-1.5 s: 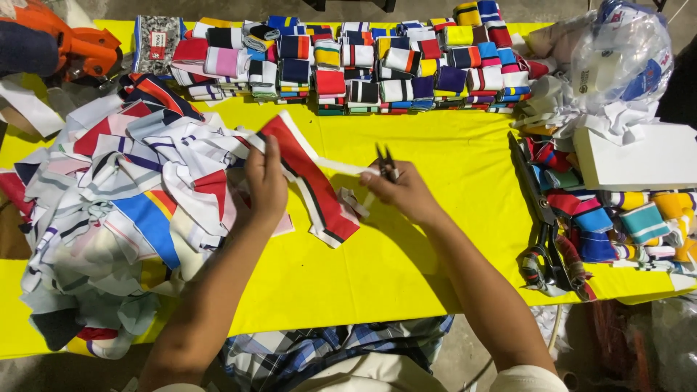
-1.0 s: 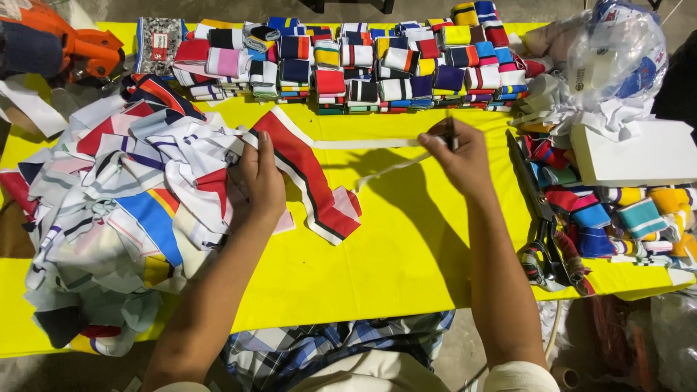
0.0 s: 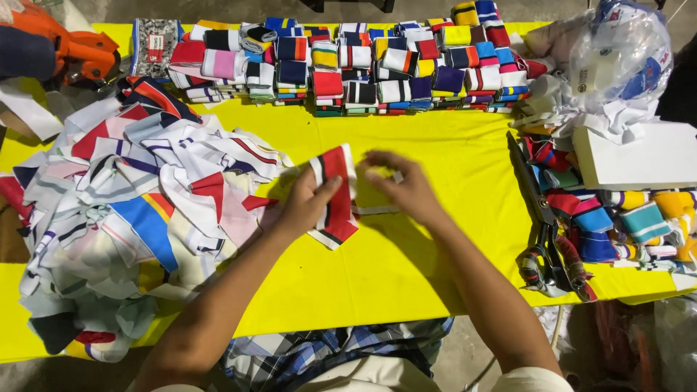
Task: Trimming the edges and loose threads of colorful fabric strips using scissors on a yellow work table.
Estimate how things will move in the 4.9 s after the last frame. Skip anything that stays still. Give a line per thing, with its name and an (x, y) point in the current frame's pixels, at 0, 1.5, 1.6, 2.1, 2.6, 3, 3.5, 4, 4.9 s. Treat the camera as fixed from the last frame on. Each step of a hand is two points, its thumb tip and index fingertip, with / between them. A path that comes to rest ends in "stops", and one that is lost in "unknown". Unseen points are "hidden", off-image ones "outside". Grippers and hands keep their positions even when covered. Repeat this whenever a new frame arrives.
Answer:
red fabric strip with black and white stripes: (335, 196) (333, 205) (333, 206) (327, 206) (316, 195) (319, 196) (323, 199) (327, 199) (320, 195)
small black thread snips: hidden (370, 178) (372, 178) (372, 175) (340, 193) (337, 201) (344, 197) (351, 197) (342, 200)
left hand: (338, 185)/(338, 170) (341, 184)/(339, 181) (343, 185)/(340, 179) (338, 187)/(332, 177) (311, 174)/(302, 155) (317, 183)/(306, 165) (325, 188)/(317, 168) (333, 189)/(321, 171) (322, 179)/(309, 163)
right hand: (363, 179)/(363, 159) (346, 196)/(349, 195) (346, 194)/(349, 194) (346, 185)/(348, 187) (346, 188)/(338, 201) (343, 197)/(330, 210) (347, 189)/(344, 212) (351, 188)/(352, 211) (343, 192)/(337, 213)

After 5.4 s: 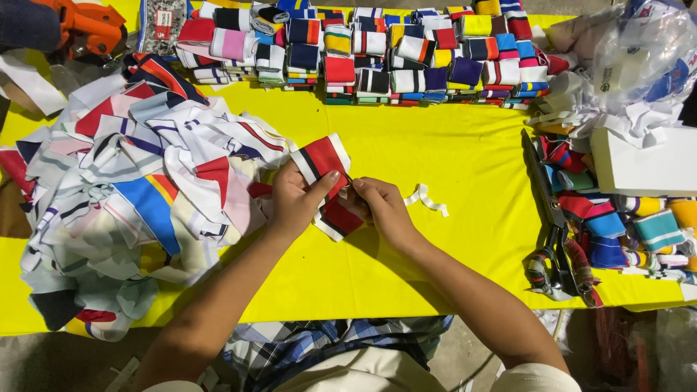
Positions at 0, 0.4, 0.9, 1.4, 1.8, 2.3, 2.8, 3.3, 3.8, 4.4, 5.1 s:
red fabric strip with black and white stripes: (332, 185) (336, 186) (336, 186) (340, 187) (340, 187) (341, 186) (343, 186) (343, 187) (328, 182) (352, 197) (352, 199)
small black thread snips: (354, 187) (358, 186) (359, 188) (362, 186) (362, 187) (362, 187) (363, 184) (363, 185) (385, 164) stops
left hand: (336, 176)/(326, 156) (341, 182)/(332, 162) (340, 181)/(332, 161) (349, 187)/(341, 167) (349, 186)/(340, 168) (348, 187)/(339, 166) (352, 188)/(342, 165) (354, 189)/(346, 169) (334, 174)/(321, 153) (353, 186)/(356, 181) (348, 183)/(353, 166)
right hand: (355, 182)/(352, 204) (359, 182)/(356, 201) (359, 182)/(356, 202) (360, 179)/(356, 200) (359, 180)/(357, 199) (360, 179)/(355, 201) (362, 179)/(357, 200) (363, 175)/(360, 198) (375, 161)/(372, 175) (360, 170)/(365, 186) (357, 172)/(364, 187)

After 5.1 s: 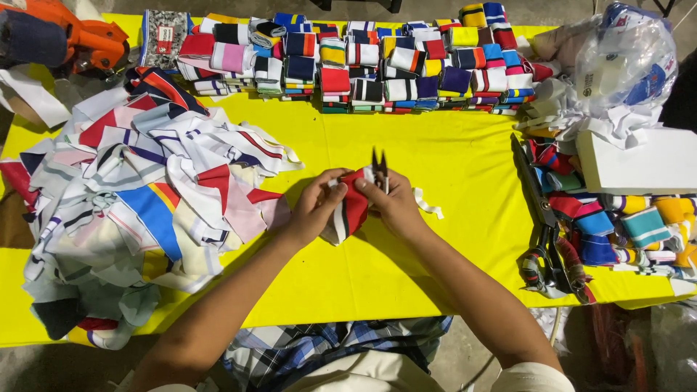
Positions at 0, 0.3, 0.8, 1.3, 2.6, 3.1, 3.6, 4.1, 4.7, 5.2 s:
red fabric strip with black and white stripes: (350, 204) (352, 201) (335, 204) (318, 191) (328, 193) stops
small black thread snips: (380, 170) (382, 172) (377, 174) (361, 198) (351, 196) stops
left hand: (346, 188)/(350, 172) (346, 191)/(331, 219) (327, 173)/(320, 209) (308, 169)/(305, 159) (332, 188)/(324, 166) (333, 188)/(324, 165) (331, 185)/(322, 161) (342, 195)/(336, 173) (337, 192)/(331, 170) (346, 192)/(338, 168)
right hand: (354, 178)/(361, 192) (357, 181)/(369, 192) (354, 181)/(357, 185) (367, 173)/(348, 200) (352, 181)/(350, 211) (351, 183)/(352, 212) stops

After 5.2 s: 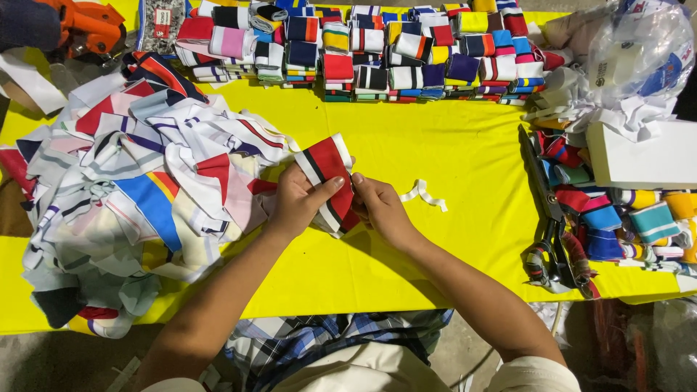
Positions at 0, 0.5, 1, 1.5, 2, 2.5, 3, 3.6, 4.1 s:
left hand: (348, 182)/(340, 157) (342, 180)/(336, 155) (346, 186)/(341, 163) (351, 181)/(346, 162) (335, 170)/(334, 158) (334, 168)/(336, 164) (328, 161)/(330, 166) (330, 164)/(327, 154) (338, 171)/(333, 164)

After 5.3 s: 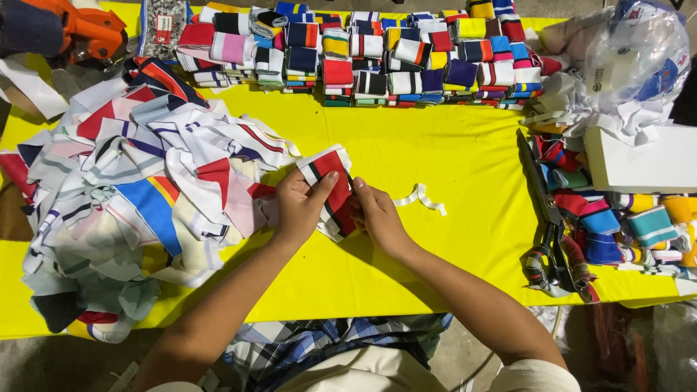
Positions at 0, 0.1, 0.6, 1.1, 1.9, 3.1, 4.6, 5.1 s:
small black thread snips: (352, 187) (352, 187) (354, 189) (355, 188) (359, 189) (358, 190) (357, 202) (349, 199)
left hand: (337, 176)/(331, 163) (336, 176)/(330, 163) (339, 178)/(336, 166) (342, 179)/(338, 170) (347, 185)/(342, 174) (348, 182)/(340, 168) (337, 174)/(334, 167) (329, 171)/(323, 171)
right hand: (357, 175)/(354, 208) (358, 176)/(353, 208) (357, 178)/(357, 209) (358, 176)/(356, 209) (361, 175)/(360, 207) (361, 177)/(358, 208) (359, 177)/(344, 201) (355, 185)/(338, 205)

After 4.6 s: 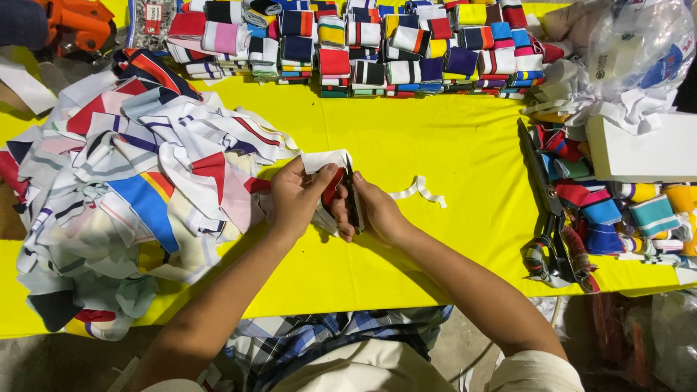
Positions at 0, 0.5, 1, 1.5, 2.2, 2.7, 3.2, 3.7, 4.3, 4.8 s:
small black thread snips: (355, 196) (347, 193) (341, 190) (344, 184) (342, 187) (342, 181) (343, 181) stops
left hand: (333, 167)/(330, 160) (326, 164)/(319, 164) (326, 167)/(320, 168) (331, 173)/(324, 174) (327, 172)/(320, 173) (331, 171)/(324, 170) (332, 174)/(326, 170) (336, 175)/(334, 171) stops
right hand: (356, 171)/(341, 195) (352, 178)/(335, 199) (347, 184)/(336, 207) (349, 183)/(339, 206) (347, 186)/(336, 193) (349, 185)/(336, 193) (351, 183)/(338, 194) (354, 180)/(341, 194) stops

